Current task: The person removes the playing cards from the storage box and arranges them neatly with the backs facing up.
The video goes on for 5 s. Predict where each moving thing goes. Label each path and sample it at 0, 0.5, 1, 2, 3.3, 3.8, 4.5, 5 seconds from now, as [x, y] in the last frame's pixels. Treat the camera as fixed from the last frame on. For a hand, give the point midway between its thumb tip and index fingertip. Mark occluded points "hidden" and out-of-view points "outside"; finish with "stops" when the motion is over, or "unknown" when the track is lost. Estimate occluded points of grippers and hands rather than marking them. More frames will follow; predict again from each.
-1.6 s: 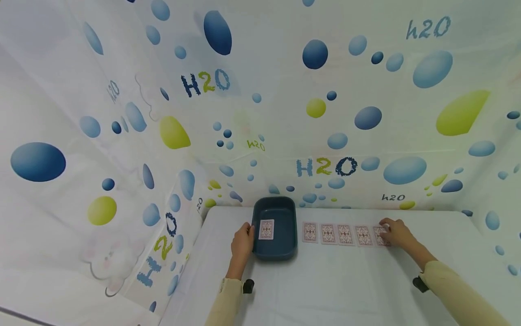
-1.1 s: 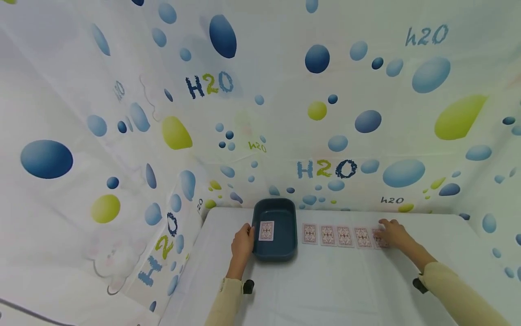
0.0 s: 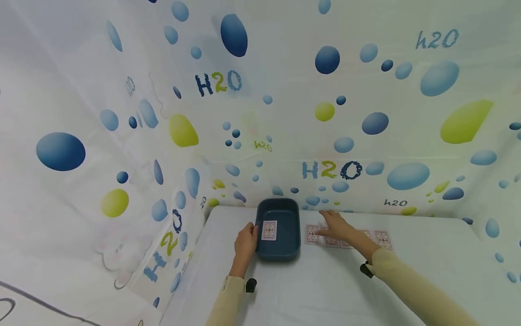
red-backed playing card: [269, 230] [269, 230] [269, 230] [268, 227] [292, 224] [305, 226] [335, 231] [362, 237]
right hand: [311, 221] [283, 222] [265, 226] [266, 221] [287, 217] [300, 219] [330, 222] [356, 229]

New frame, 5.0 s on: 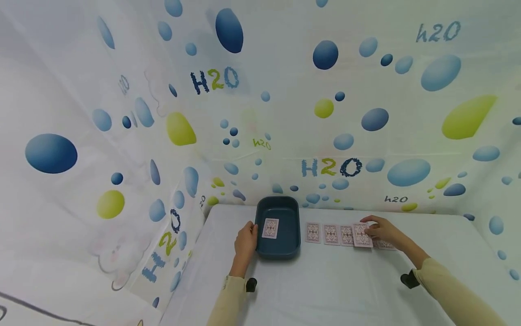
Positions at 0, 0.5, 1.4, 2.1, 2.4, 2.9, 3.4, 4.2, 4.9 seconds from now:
red-backed playing card: [362, 235] [388, 237] [404, 239] stops
right hand: [356, 227] [383, 228] [398, 231] [396, 228] [380, 223] [347, 219] [318, 217] [276, 213] [262, 224]

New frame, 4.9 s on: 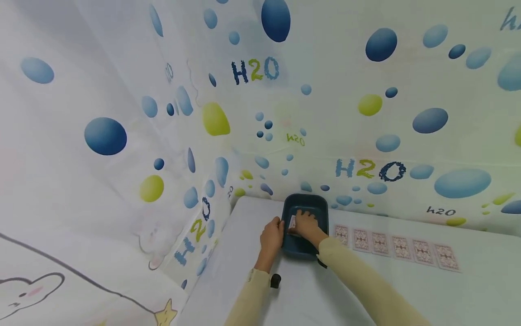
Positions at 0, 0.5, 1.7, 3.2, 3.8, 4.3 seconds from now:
red-backed playing card: [296, 225] [295, 225] [301, 223] [353, 237] [382, 244] hidden
right hand: [288, 221] [288, 222] [297, 218] [347, 229] [376, 237] unknown

